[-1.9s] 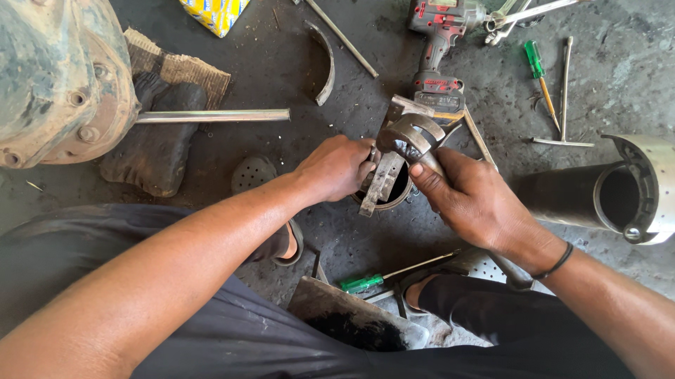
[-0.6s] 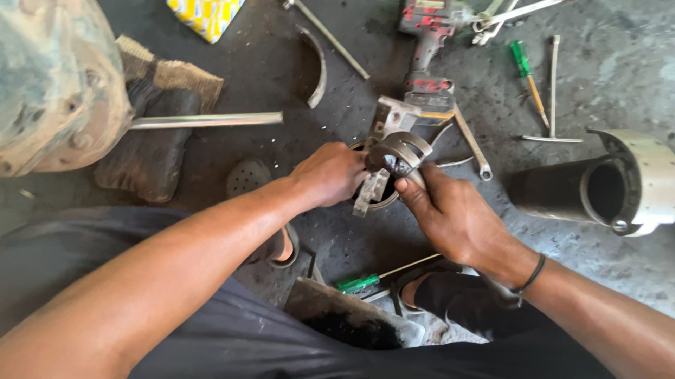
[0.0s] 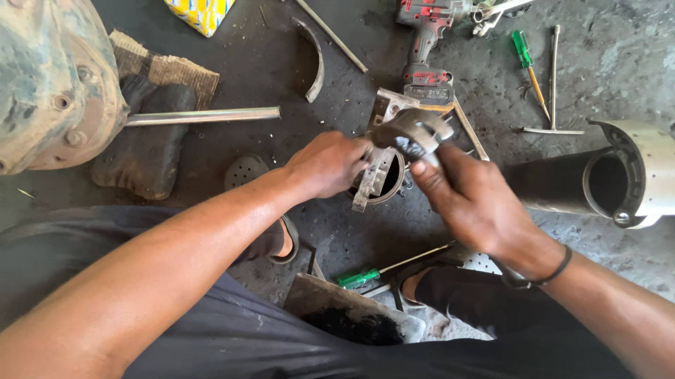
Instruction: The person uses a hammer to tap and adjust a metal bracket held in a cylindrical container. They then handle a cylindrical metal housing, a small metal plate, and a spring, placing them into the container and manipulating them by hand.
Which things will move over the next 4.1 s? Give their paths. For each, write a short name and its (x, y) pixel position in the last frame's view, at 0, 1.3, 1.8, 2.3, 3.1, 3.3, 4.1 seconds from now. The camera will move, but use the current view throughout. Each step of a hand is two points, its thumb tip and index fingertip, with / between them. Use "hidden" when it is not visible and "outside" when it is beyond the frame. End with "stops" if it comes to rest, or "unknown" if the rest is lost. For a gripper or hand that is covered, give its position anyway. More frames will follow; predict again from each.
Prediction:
claw hammer with metal handle: (435, 168) (447, 186) (450, 187) (463, 184) (453, 191) (496, 183) (463, 196)
curved silver brake shoe: (382, 153) (383, 136) stops
thin metal punch: (369, 154) (386, 171) (387, 169) (389, 164) (388, 168) (392, 167) hidden
left hand: (367, 164)/(367, 157) (376, 180)/(384, 173) (373, 185)/(388, 169) (372, 178)/(387, 165) (376, 179)/(398, 167) (380, 180)/(385, 170) (377, 179)/(394, 180)
right hand: (416, 168)/(423, 173) (423, 182)/(442, 195) (429, 180)/(445, 190) (442, 184)/(453, 195) (427, 174)/(439, 175) (449, 169)/(457, 156) (433, 198)/(457, 189)

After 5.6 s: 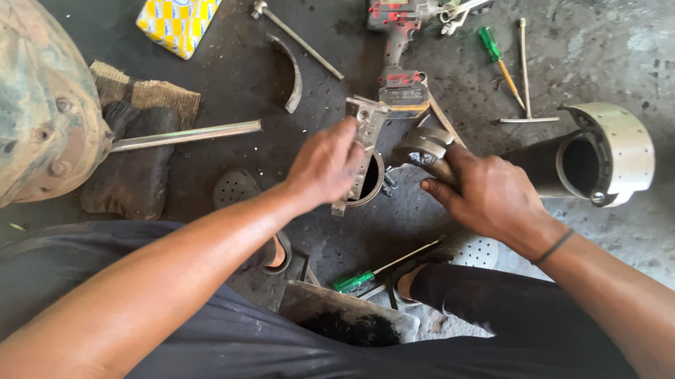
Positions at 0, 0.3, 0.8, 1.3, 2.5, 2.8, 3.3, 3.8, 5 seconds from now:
claw hammer with metal handle: (447, 176) (468, 230) (462, 207) stops
curved silver brake shoe: (362, 147) (351, 151) (351, 112) (336, 53) (318, 73) (317, 77) (316, 74) (353, 115) (490, 204)
thin metal punch: hidden hidden (273, 176) (284, 175) hidden hidden hidden (313, 118) (328, 122)
left hand: (357, 143)/(350, 144) (349, 204)/(319, 194) (332, 110)/(323, 137) (305, 88)/(333, 111) (275, 73)/(324, 105) (281, 76)/(324, 115) (276, 79)/(318, 117) (347, 135)/(329, 159) (359, 67)/(367, 113)
right hand: (428, 187)/(450, 164) (443, 235)/(450, 220) (431, 160)/(441, 137) (369, 71)/(354, 66) (393, 176)/(304, 106) (394, 160)/(319, 80) (399, 125)/(391, 57) (381, 137)/(374, 112) (426, 152)/(445, 138)

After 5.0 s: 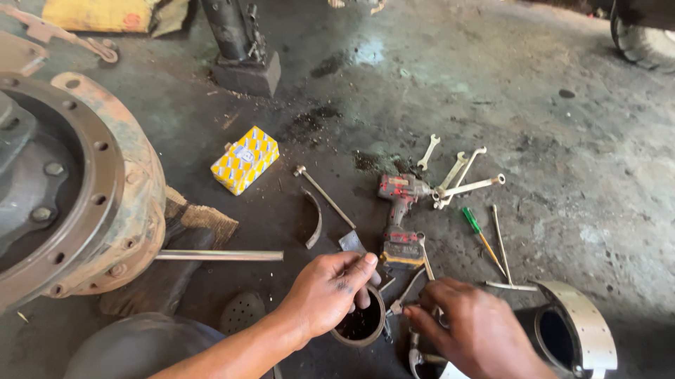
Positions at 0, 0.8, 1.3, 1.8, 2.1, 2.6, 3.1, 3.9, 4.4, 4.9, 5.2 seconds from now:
thin metal punch: (348, 290) (340, 219) (330, 233) (337, 236) (344, 251) (384, 280) (443, 270) (444, 283) (449, 289) (450, 274) (445, 274)
short hollow metal cylinder: (359, 318) (359, 318) (359, 318) (359, 318) (359, 318) (359, 318) (351, 326) (279, 284) (363, 377) (299, 318) (311, 312)
left hand: (372, 259)/(374, 286) (353, 215)/(352, 234) (345, 199)/(354, 214) (353, 203)/(354, 218) (345, 200)/(359, 225) (382, 237)/(395, 260) (340, 326)/(308, 321) (266, 288)/(261, 304) (344, 358)/(325, 377) (285, 305)/(268, 323) (296, 301)/(276, 321)
right hand: (413, 317)/(427, 308) (415, 306)/(415, 258) (435, 265)/(434, 208) (419, 252)/(426, 262) (405, 263)/(408, 283) (398, 288)/(382, 290) (435, 286)/(427, 279) (436, 301)/(433, 296) (438, 306)/(434, 300) (441, 293)/(438, 287) (438, 294)/(438, 288)

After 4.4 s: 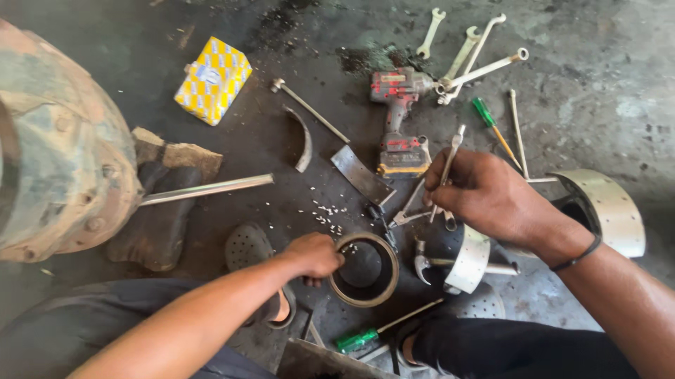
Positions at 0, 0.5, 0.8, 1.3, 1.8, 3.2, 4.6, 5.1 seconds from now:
thin metal punch: (446, 173) (450, 151) (441, 151) (440, 150) (435, 146) (403, 203) (407, 226) (407, 226)
short hollow metal cylinder: (363, 270) (293, 224) (301, 216) (350, 254) (283, 198) (278, 207) stops
left hand: (341, 256)/(323, 274) (273, 213)/(260, 233) (281, 208)/(263, 230) (329, 238)/(312, 250) (263, 194)/(254, 217) (292, 200)/(289, 160) (308, 196)/(294, 185) (224, 193)/(211, 186)
right hand: (432, 195)/(428, 188) (435, 179)/(432, 173) (432, 180)/(432, 173) (433, 182)/(432, 175) (428, 184)/(431, 177) (432, 208)/(429, 186) (448, 214)/(452, 195) unknown

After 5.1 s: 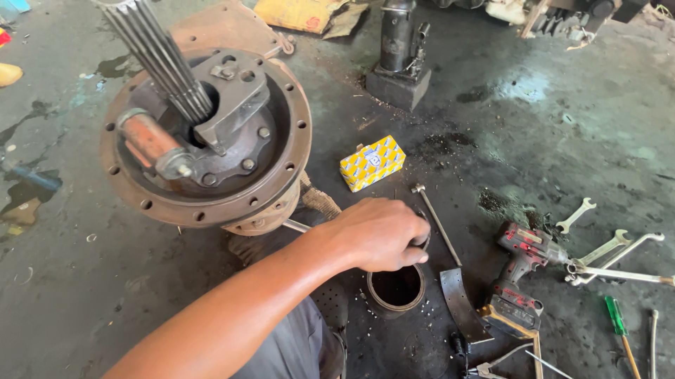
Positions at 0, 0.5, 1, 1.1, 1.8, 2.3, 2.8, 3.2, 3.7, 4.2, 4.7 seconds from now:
small metal push pin: (185, 171) (185, 171) (185, 171) (185, 171) (185, 171) (185, 171) (185, 171) (185, 171) (185, 171) (183, 184) (202, 184)
left hand: (420, 261)/(408, 250) (412, 286)/(401, 271) (455, 277)/(475, 213) (450, 267)/(471, 211) (177, 176)/(124, 93) (178, 176)/(117, 114) (175, 185)/(116, 130) (175, 185)/(116, 137) (155, 170)/(108, 130) (154, 159)/(96, 119) (182, 169)/(125, 122)

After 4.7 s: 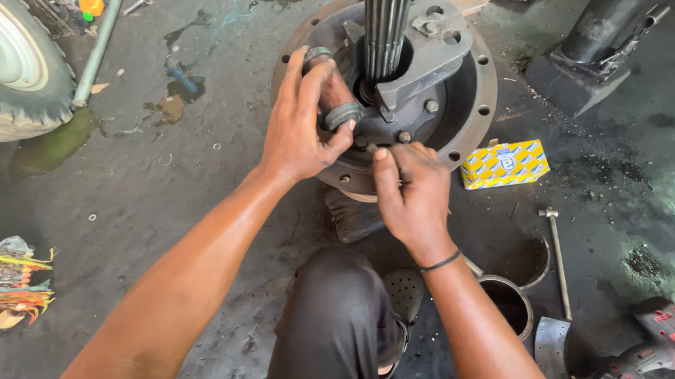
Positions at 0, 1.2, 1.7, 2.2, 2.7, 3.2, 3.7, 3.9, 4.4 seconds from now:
dark curved brake lining plate: (552, 346) (552, 346) (552, 346) (552, 346) (552, 346) (552, 346) outside outside outside
small metal push pin: (372, 149) (355, 133) (362, 142) hidden hidden hidden hidden hidden hidden
left hand: (350, 125)/(324, 60) (323, 60)/(316, 48) (340, 63)/(329, 58) (530, 266)/(500, 243) outside outside outside/(546, 334) (503, 289)/(493, 237) outside
right hand: (379, 151)/(381, 160) (347, 139)/(363, 131) (353, 149)/(372, 143) (489, 291)/(507, 280) outside (539, 378)/(537, 374) (545, 372)/(558, 371) outside outside

